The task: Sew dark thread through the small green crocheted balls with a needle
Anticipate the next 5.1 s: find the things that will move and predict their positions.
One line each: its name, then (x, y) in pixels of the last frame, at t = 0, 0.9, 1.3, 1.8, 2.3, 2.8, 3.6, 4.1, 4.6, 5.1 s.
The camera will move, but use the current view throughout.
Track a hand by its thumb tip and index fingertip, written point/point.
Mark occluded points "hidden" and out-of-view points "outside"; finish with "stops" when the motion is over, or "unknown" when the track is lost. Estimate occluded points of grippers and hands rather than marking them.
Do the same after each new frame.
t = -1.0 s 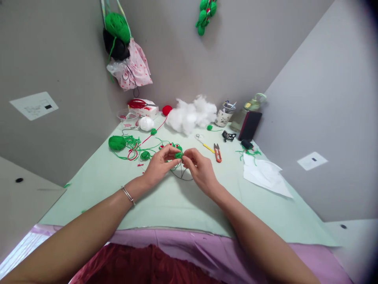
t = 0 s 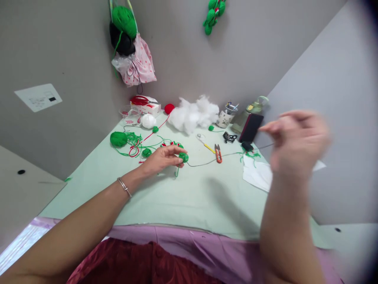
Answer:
small green crocheted ball: (184, 158) (183, 156) (185, 157) (185, 155) (184, 157) (175, 152) (179, 155) (187, 163) (184, 154) (183, 154)
sewing needle: hidden (191, 157) (190, 158) (190, 157) (188, 159) (187, 158) (184, 157) (189, 155) (194, 149) (187, 157)
dark thread: (224, 157) (192, 172) (192, 173) (193, 172) (189, 175) (206, 160) (186, 174) (193, 176) (194, 176) (190, 175)
left hand: (184, 160)/(186, 154) (184, 160)/(186, 153) (185, 160)/(186, 153) (185, 156)/(187, 151) (187, 161)/(184, 154) (177, 155)/(174, 148) (183, 159)/(181, 152) (190, 171)/(189, 159) (186, 160)/(190, 150) (184, 160)/(187, 149)
right hand: (283, 117)/(285, 114) (199, 158)/(193, 161) (192, 159)/(191, 161) (192, 157)/(191, 160) (191, 159)/(188, 158) (265, 201)/(258, 196) (187, 158)/(185, 158) (191, 156)/(188, 157) (197, 151)/(194, 152) (188, 159)/(186, 159)

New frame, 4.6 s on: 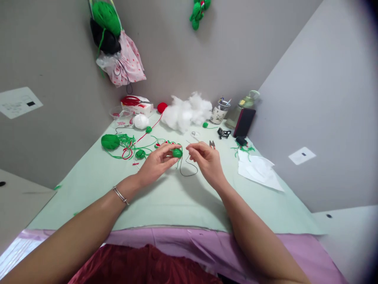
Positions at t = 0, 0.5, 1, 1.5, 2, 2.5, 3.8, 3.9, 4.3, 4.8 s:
small green crocheted ball: (177, 153) (176, 153) (173, 153) (172, 148) (174, 149) (172, 146) (174, 152) (175, 153) (175, 157) (173, 158)
sewing needle: (187, 148) (180, 156) (175, 159) (179, 152) (183, 152) (180, 155) (178, 157) (179, 157) (197, 141) (316, 107)
dark thread: (188, 175) (184, 174) (179, 170) (179, 169) (183, 171) (179, 171) (178, 174) (179, 175) (184, 170) (230, 145)
left hand: (179, 159)/(183, 149) (177, 159)/(180, 148) (175, 157)/(177, 148) (173, 153)/(172, 145) (174, 152)/(174, 145) (173, 150)/(170, 144) (177, 157)/(175, 150) (177, 158)/(176, 151) (175, 162)/(179, 156) (173, 163)/(177, 156)
right hand: (190, 149)/(187, 151) (181, 158)/(179, 158) (178, 161)/(175, 164) (186, 157)/(177, 154) (186, 154)/(184, 153) (185, 157)/(181, 161) (178, 157)/(181, 157) (180, 155)/(182, 156) (199, 141)/(199, 145) (304, 115)/(300, 117)

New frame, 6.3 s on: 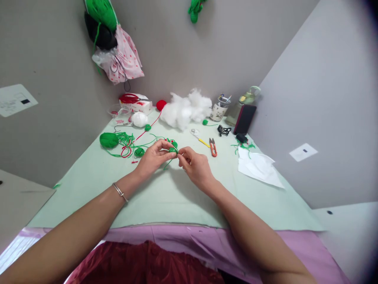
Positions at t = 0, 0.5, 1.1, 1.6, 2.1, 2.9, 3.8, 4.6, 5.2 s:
sewing needle: (178, 154) (179, 155) (180, 154) (180, 153) (178, 151) (184, 150) (186, 147) (177, 155) (177, 154)
dark thread: (172, 161) (172, 166) (181, 161) (184, 171) (174, 166) (184, 172) (183, 162) (177, 172) (176, 170)
left hand: (176, 154)/(172, 148) (178, 158)/(172, 154) (175, 154)/(174, 148) (177, 156)/(174, 149) (177, 155)/(175, 149) (179, 161)/(177, 156) (170, 147)/(173, 142) (173, 153)/(174, 144) (174, 154)/(172, 146)
right hand: (179, 157)/(179, 159) (181, 160)/(181, 162) (181, 151)/(181, 157) (180, 154)/(181, 157) (179, 151)/(178, 154) (186, 149)/(186, 152) (190, 148)/(187, 149) (178, 157)/(175, 158) (178, 156)/(179, 158)

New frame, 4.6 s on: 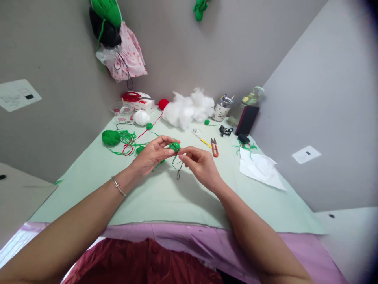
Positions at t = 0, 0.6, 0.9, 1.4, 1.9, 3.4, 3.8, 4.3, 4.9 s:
small green crocheted ball: (175, 147) (176, 148) (175, 147) (175, 147) (174, 147) (176, 154) (173, 148) stops
sewing needle: (179, 154) (179, 153) (178, 154) (178, 153) (178, 154) hidden (228, 132) (185, 148) (184, 150)
dark thread: (179, 171) (178, 169) (177, 169) (177, 169) (177, 169) (203, 144) (205, 153) (185, 163) (185, 164)
left hand: (175, 151)/(176, 143) (176, 153)/(174, 145) (176, 152)/(173, 144) (176, 152)/(172, 144) (176, 153)/(171, 145) (179, 158)/(179, 152) (173, 148)/(177, 144) stops
right hand: (180, 156)/(177, 157) (180, 154)/(180, 157) (180, 155)/(177, 156) (179, 156)/(178, 156) (179, 155)/(177, 156) (271, 107)/(277, 113) (242, 123)/(245, 118) (192, 148)/(187, 150) (191, 149)/(186, 155)

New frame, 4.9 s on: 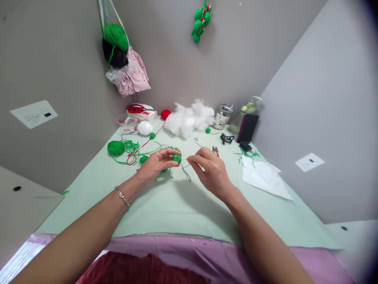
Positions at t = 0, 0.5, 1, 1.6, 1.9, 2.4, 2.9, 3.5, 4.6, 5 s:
sewing needle: (186, 159) (183, 162) (183, 164) (216, 152) (201, 157) (185, 163) (185, 164) stops
dark thread: (187, 174) (186, 173) (186, 178) (192, 165) (228, 144) (178, 175) (180, 176) (180, 175) (180, 178) (179, 180)
left hand: (179, 163)/(181, 155) (181, 167)/(180, 158) (182, 168)/(183, 160) (181, 170)/(181, 164) (180, 167)/(179, 160) (180, 164)/(180, 157) (180, 166)/(180, 158) (182, 168)/(180, 158) (181, 165)/(176, 159) (182, 167)/(176, 161)
right hand: (192, 159)/(188, 164) (184, 162)/(184, 165) (184, 165)/(184, 164) (217, 144)/(214, 149) (308, 128)/(308, 130) (189, 164)/(187, 167) (189, 165)/(187, 170) (184, 165)/(184, 168) (185, 168)/(184, 169) (183, 169)/(185, 168)

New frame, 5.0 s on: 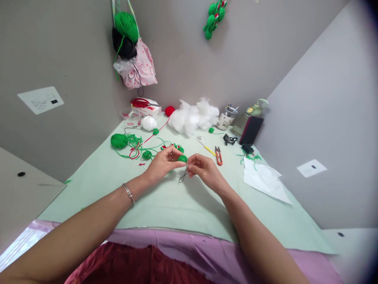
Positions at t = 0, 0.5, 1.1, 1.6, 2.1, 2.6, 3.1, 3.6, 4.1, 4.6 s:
dark thread: (182, 177) (184, 181) (252, 147) (188, 172) (188, 171) (187, 172) (185, 169) stops
right hand: (187, 166)/(188, 166) (187, 165)/(187, 169) (374, 108)/outside (196, 160)/(191, 161) (194, 161)/(190, 163) (191, 165)/(190, 167) (186, 161)/(188, 163) (189, 159)/(192, 163) (192, 163)/(187, 162) (189, 161)/(188, 163)

